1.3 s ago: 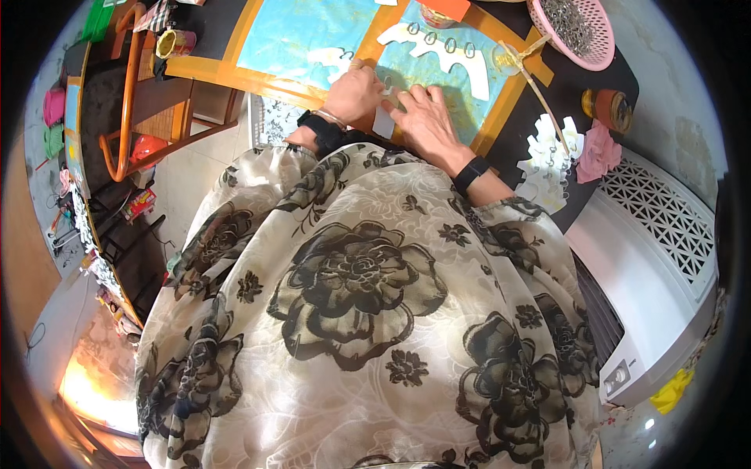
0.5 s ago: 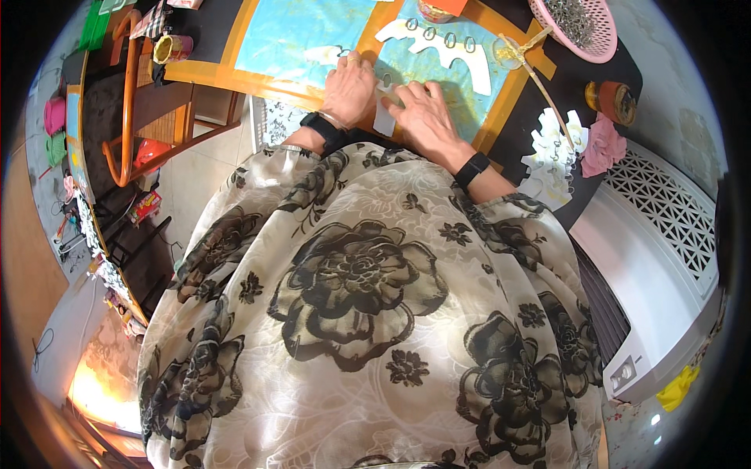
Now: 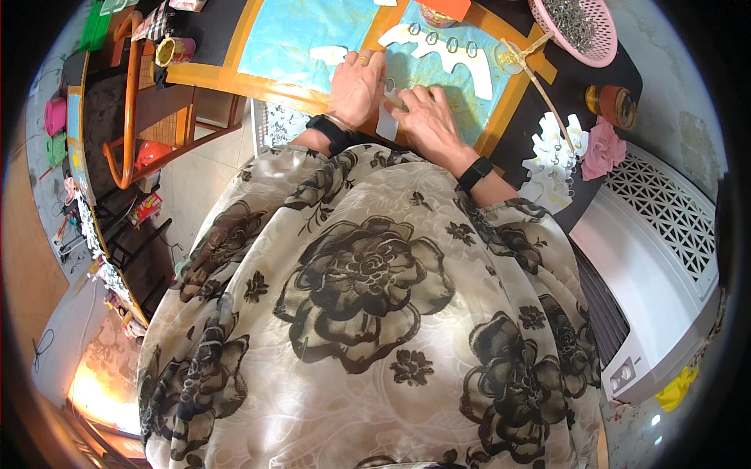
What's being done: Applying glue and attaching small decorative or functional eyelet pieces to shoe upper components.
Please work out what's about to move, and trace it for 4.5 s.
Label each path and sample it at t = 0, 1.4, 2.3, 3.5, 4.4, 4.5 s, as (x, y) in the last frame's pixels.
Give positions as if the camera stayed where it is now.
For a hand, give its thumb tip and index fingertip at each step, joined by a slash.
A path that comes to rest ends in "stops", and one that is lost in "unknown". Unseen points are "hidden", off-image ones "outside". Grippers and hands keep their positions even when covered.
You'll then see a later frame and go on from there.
left hand: (380, 80)/(376, 70) (384, 96)/(385, 88) (375, 109)/(383, 98) (394, 127)/(393, 101) (376, 109)/(383, 96) (376, 110)/(383, 97)
right hand: (412, 122)/(389, 104) (395, 100)/(397, 95) (404, 111)/(403, 107) (405, 91)/(409, 69) (396, 97)/(393, 81) (390, 94)/(390, 79)

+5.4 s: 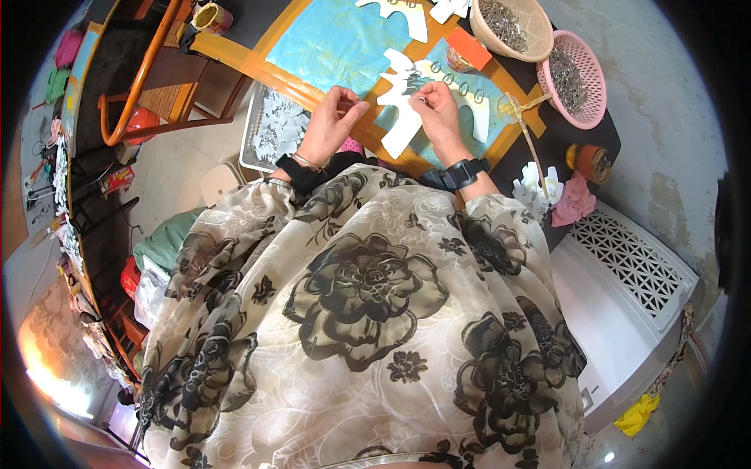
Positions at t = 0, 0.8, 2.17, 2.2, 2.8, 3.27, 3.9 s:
white scalloped shoe upper piece with metal eyelets: (399, 100) (380, 80) (383, 95) (383, 94) (389, 104) (383, 112) (380, 101)
left hand: (366, 108)/(359, 104) (393, 98)/(383, 81) (380, 111)/(384, 106) (380, 109)/(384, 103) (378, 120)/(385, 118) (369, 94)/(382, 110) (388, 121)/(381, 91)
right hand: (410, 99)/(419, 93) (399, 97)/(397, 101) (394, 122)/(399, 118) (394, 122)/(400, 118) (395, 131)/(393, 126) (390, 126)/(397, 127) (385, 132)/(383, 128)

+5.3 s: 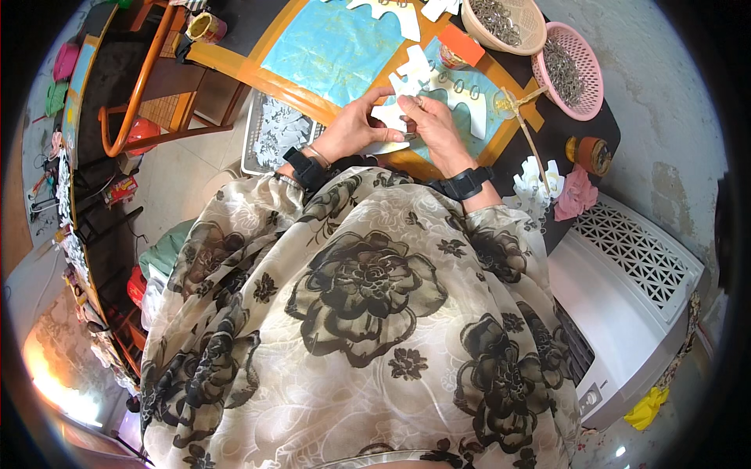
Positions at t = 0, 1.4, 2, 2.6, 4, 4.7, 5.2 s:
white scalloped shoe upper piece with metal eyelets: (400, 103) (400, 107) (406, 114) (404, 115) (501, 159) hidden hidden
left hand: (404, 138)/(396, 94) (397, 129)/(398, 125) (401, 132)/(400, 114) (410, 122)/(405, 119) (440, 124)/(447, 127) (310, 9)/(308, 6) (348, 7)/(337, 8)
right hand: (400, 97)/(397, 109) (434, 91)/(414, 99) (426, 91)/(417, 99) (429, 86)/(417, 107) (506, 171)/(505, 163) (405, 92)/(408, 83) (410, 49)/(428, 35)

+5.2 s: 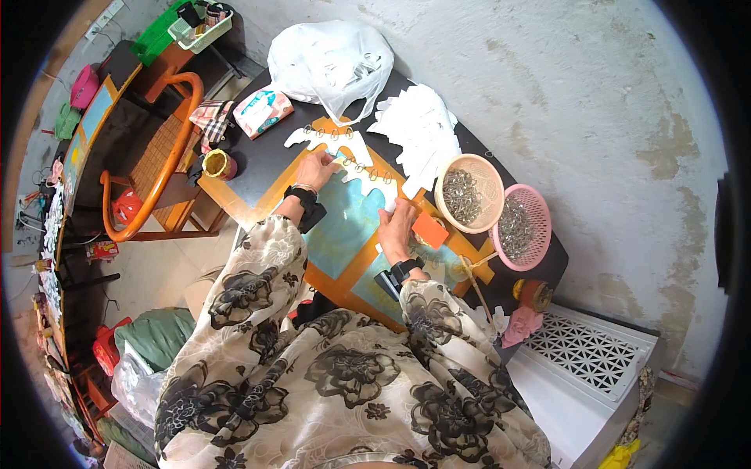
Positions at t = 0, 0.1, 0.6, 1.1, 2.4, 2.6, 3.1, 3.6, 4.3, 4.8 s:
white scalloped shoe upper piece with metal eyelets: (367, 179) (369, 186) (362, 207) (384, 290) (378, 287) (378, 286) (378, 287) (378, 286) (374, 289) (370, 286)
left hand: (338, 168)/(328, 165) (339, 171)/(330, 171) (326, 184)/(323, 185) (357, 263)/(353, 262) (347, 254)/(356, 254) (365, 267)/(362, 260) (361, 264)/(358, 258) (365, 262)/(358, 248) (359, 271)/(358, 255) (352, 270)/(369, 249)
right hand: (381, 213)/(396, 202) (383, 215)/(396, 202) (383, 232)/(384, 230) (406, 332)/(411, 326) (370, 266)/(373, 259) (370, 264)/(372, 258) (374, 262)/(370, 258) (373, 260)/(375, 259) (366, 268)/(370, 266) (361, 269)/(363, 267)

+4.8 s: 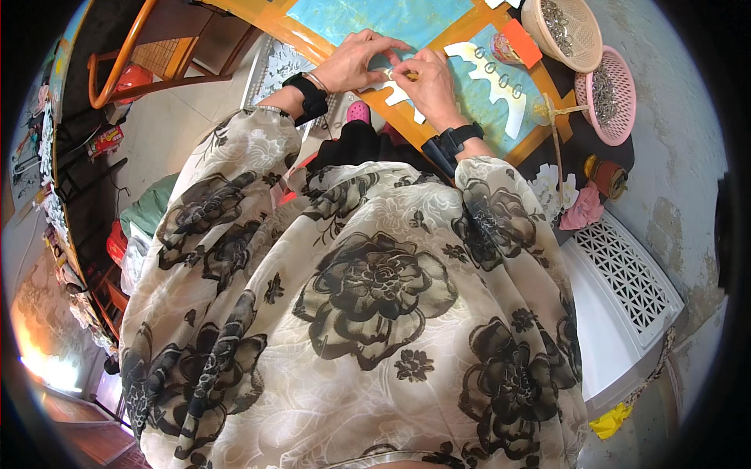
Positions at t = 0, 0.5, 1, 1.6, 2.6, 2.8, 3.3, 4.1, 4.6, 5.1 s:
left hand: (383, 76)/(410, 49) (385, 81)/(396, 73) (386, 80)/(391, 77) (389, 78)/(389, 72) (389, 77)/(395, 73) (389, 78)/(391, 73) (391, 77)/(389, 74) (381, 80)/(388, 75) (365, 87)/(387, 78) (372, 92)/(384, 80)
right hand: (396, 76)/(399, 74) (398, 84)/(402, 84) (410, 81)/(407, 75) (400, 81)/(403, 79) (407, 76)/(403, 69) (404, 77)/(402, 71) (410, 86)/(407, 82) (411, 91)/(408, 85) (408, 93)/(401, 80) (400, 99)/(394, 85)

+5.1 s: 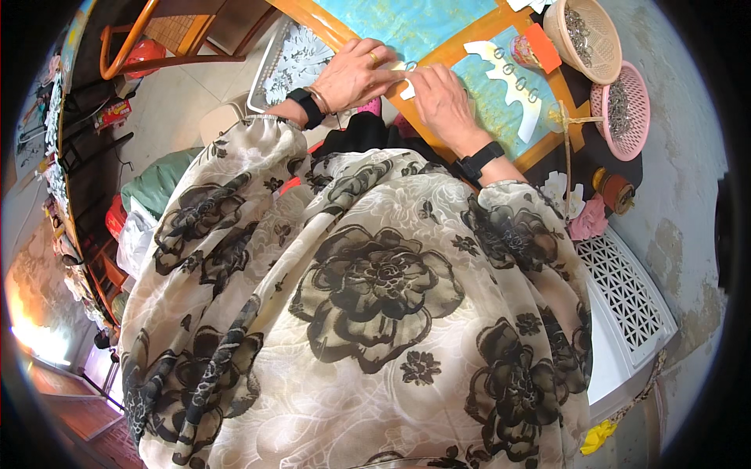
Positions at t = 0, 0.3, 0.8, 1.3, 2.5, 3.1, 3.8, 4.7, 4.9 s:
left hand: (388, 84)/(401, 74) (404, 71)/(399, 63) (399, 66)/(390, 62) (390, 81)/(388, 73) (388, 75)/(383, 69) (385, 67)/(380, 63) (383, 70)/(384, 63) (375, 96)/(393, 78) (377, 98)/(395, 79)
right hand: (416, 94)/(411, 80) (418, 96)/(412, 80) (423, 96)/(415, 81) (419, 98)/(403, 75) (409, 109)/(400, 80) (408, 105)/(401, 78) (414, 102)/(405, 86) stops

